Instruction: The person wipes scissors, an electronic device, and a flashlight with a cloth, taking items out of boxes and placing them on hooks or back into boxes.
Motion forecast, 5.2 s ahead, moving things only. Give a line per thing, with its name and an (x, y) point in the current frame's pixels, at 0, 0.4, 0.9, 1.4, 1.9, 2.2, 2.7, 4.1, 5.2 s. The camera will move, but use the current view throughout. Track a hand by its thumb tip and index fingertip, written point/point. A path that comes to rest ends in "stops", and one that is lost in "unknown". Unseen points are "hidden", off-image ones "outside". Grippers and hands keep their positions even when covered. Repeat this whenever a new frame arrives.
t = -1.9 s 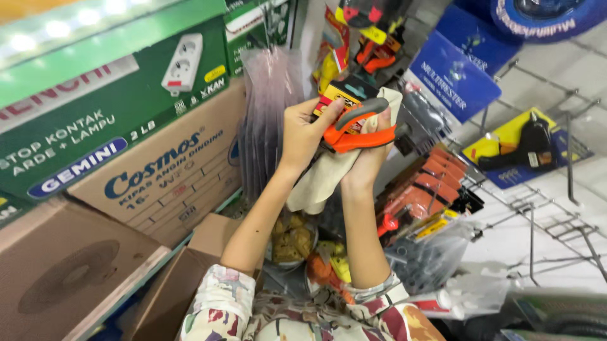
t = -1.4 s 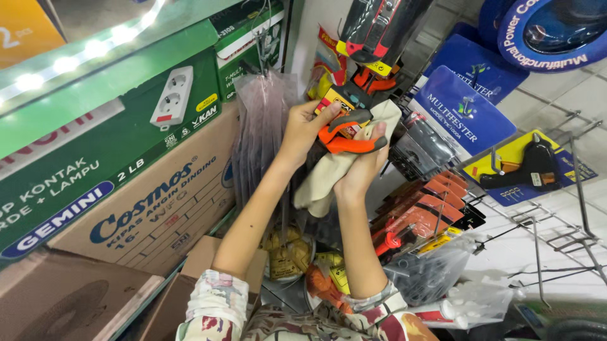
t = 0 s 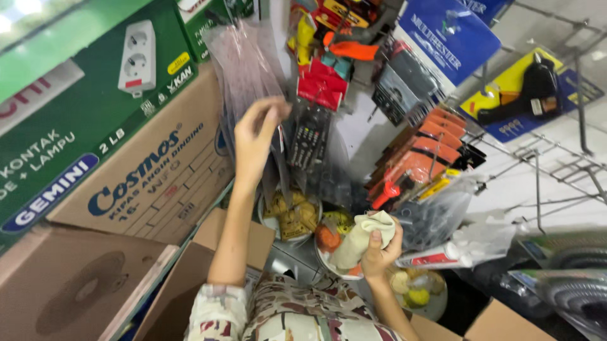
cream wiping cloth: (362, 239) (384, 332) outside outside outside outside outside outside outside
smaller Camel scissors pack: hidden hidden outside outside outside outside outside (496, 330) (440, 335)
left hand: (274, 112)/(282, 105) (278, 274)/(285, 267) outside outside outside outside outside (473, 316)/(475, 312) (408, 312)/(413, 307)
right hand: (375, 231)/(384, 216) (398, 323)/(402, 308) outside outside outside outside outside outside outside

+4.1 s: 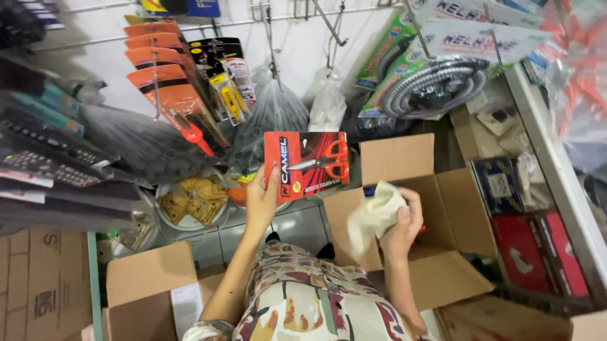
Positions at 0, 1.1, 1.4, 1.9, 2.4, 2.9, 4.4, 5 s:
cream wiping cloth: (374, 216) (356, 215) (319, 202) (286, 208) (329, 187) (277, 215) (331, 140) (322, 109)
smaller Camel scissors pack: (306, 164) (267, 207) (278, 203) (267, 217) (227, 195) (217, 200) (298, 162) (289, 140)
left hand: (277, 171)/(283, 165) (221, 218)/(228, 209) (250, 214)/(255, 204) (240, 225)/(247, 218) (177, 214)/(182, 204) (175, 216)/(181, 205) (297, 153)/(307, 147) (277, 110)/(280, 108)
right hand: (401, 207)/(393, 196) (359, 185)/(364, 178) (282, 214)/(305, 179) (297, 208)/(287, 195) (344, 190)/(340, 180) (280, 229)/(275, 224) (327, 156)/(326, 135) (318, 112)/(319, 110)

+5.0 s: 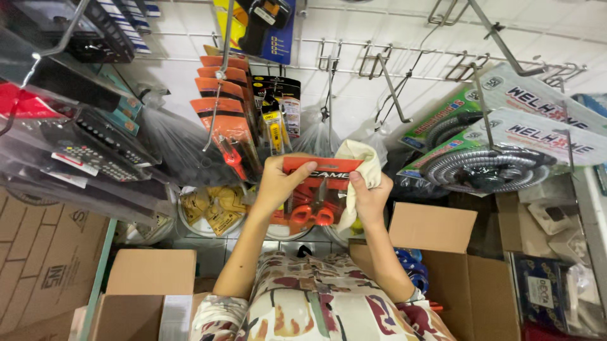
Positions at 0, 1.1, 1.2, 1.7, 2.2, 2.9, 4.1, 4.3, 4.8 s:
cream wiping cloth: (358, 170) (350, 87) (353, 90) (361, 173) (212, 175) (163, 111) (120, 73) (135, 70) (131, 72)
smaller Camel scissors pack: (318, 192) (311, 112) (313, 115) (295, 187) (109, 215) (68, 121) (100, 118) (113, 101) (129, 78)
left hand: (314, 165)/(317, 162) (307, 72)/(298, 72) (308, 77)/(301, 75) (303, 162)/(296, 159) (126, 181)/(116, 184) (62, 88)/(54, 88) (79, 69)/(34, 45) (89, 55)/(56, 37) (100, 45)/(56, 24)
right hand: (354, 173)/(355, 170) (344, 83)/(344, 79) (346, 87)/(348, 85) (344, 170)/(359, 157) (207, 183)/(214, 171) (147, 98)/(156, 94) (103, 41)/(104, 29) (126, 32)/(122, 20) (115, 36)/(112, 22)

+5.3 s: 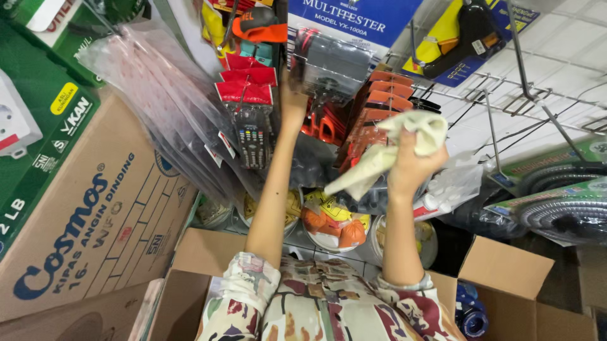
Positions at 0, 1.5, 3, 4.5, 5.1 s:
cream wiping cloth: (394, 150) outside outside (481, 248) (354, 247)
smaller Camel scissors pack: (323, 112) hidden (312, 99) stops
larger Camel scissors pack: hidden outside outside (334, 226) (338, 232)
left hand: (307, 84)/(288, 60) outside (479, 251)/(490, 257) (299, 243)/(306, 234) (323, 255)/(323, 240)
right hand: (407, 128)/(419, 121) outside outside (512, 253)/(538, 234) (359, 253)/(353, 241)

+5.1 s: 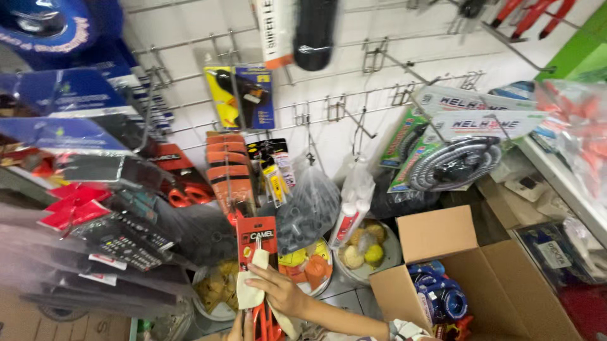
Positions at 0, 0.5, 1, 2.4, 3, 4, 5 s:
cream wiping cloth: (256, 284) (361, 225) (388, 242) (244, 242) (240, 235) (214, 295) (320, 307)
larger Camel scissors pack: (259, 279) (322, 286) (344, 275) (202, 254) (196, 247) (210, 263) (218, 263)
left hand: (253, 309)/(248, 295) (294, 320)/(294, 307) (314, 323)/(313, 309) (181, 280)/(189, 277) (173, 274)/(181, 270) (230, 317)/(245, 302) (252, 282)/(240, 273)
right hand: (267, 287)/(249, 280) (367, 233)/(363, 221) (405, 223)/(385, 229) (227, 256)/(231, 239) (224, 249)/(229, 236) (219, 322)/(210, 286) (315, 262)/(311, 242)

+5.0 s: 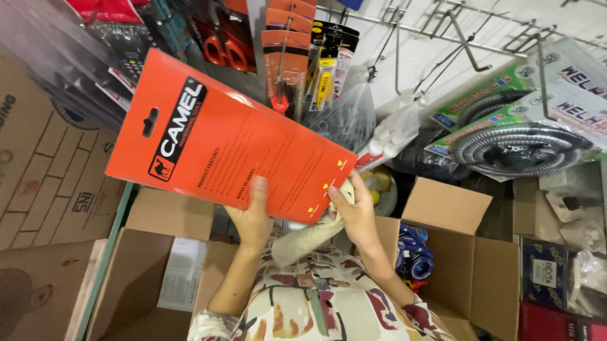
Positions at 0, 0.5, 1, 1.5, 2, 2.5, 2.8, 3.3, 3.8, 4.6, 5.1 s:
cream wiping cloth: (315, 230) (347, 224) (341, 241) (349, 250) (345, 254) (262, 193) (279, 164) (254, 126) (246, 109) (243, 100) (241, 103)
larger Camel scissors pack: (232, 142) (241, 165) (241, 178) (247, 185) (254, 202) (316, 185) (280, 167) (208, 108) (197, 91) (213, 38) (213, 37)
left hand: (261, 178)/(251, 164) (296, 207)/(284, 191) (293, 217)/(280, 197) (301, 223)/(291, 207) (281, 232)/(271, 206) (308, 212)/(314, 181) (242, 173)/(252, 165) (161, 90)/(175, 85) (147, 66)/(161, 59) (178, 20)/(162, 6) (176, 21)/(167, 9)
right hand: (331, 189)/(334, 167) (341, 208)/(340, 185) (348, 217)/(336, 195) (346, 223)/(339, 199) (360, 235)/(331, 201) (319, 187)/(295, 191) (280, 156)/(281, 147) (233, 105)/(234, 97) (224, 90)/(225, 82) (239, 44)/(257, 27) (238, 36)/(240, 36)

